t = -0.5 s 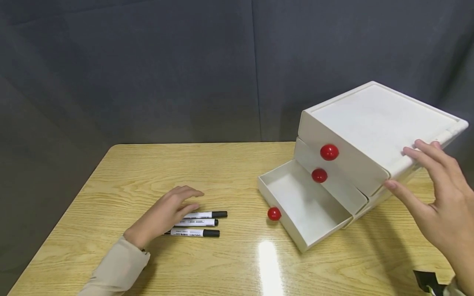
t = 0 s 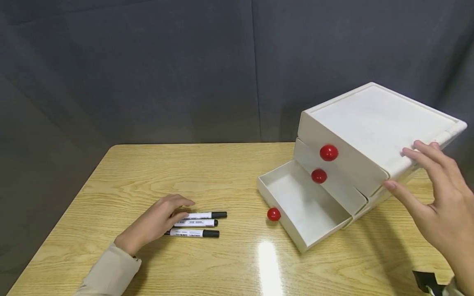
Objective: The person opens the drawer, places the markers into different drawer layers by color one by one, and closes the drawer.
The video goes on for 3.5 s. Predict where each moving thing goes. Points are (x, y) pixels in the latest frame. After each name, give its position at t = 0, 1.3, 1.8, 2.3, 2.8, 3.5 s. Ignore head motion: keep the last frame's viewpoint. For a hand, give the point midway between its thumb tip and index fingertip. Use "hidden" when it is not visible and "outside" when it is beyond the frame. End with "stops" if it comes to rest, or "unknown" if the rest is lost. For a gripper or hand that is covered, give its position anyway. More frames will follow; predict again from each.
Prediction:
white marker with black cap: (199, 215) (200, 213) (211, 207) (230, 200) (250, 196) hidden
left hand: (196, 206) (191, 209) (201, 203) (217, 196) (235, 191) unknown

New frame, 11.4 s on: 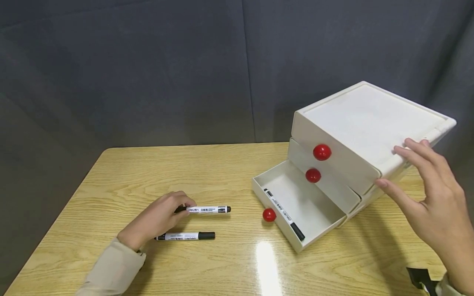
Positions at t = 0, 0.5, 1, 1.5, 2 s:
white marker with black cap: (203, 210) (220, 203) (238, 197) (260, 194) hidden
left hand: (197, 207) (212, 200) (225, 194) (244, 190) unknown

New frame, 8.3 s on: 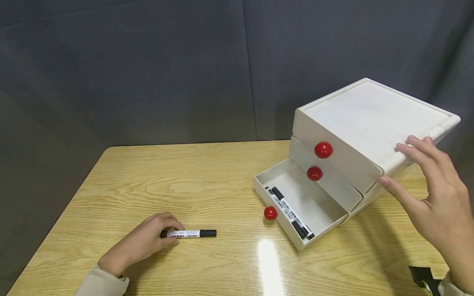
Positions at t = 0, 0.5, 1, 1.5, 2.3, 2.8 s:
white marker with black cap: (187, 234) (188, 232) (199, 224) (211, 219) (235, 203) hidden
left hand: (187, 231) (185, 229) (194, 222) (204, 216) (225, 200) unknown

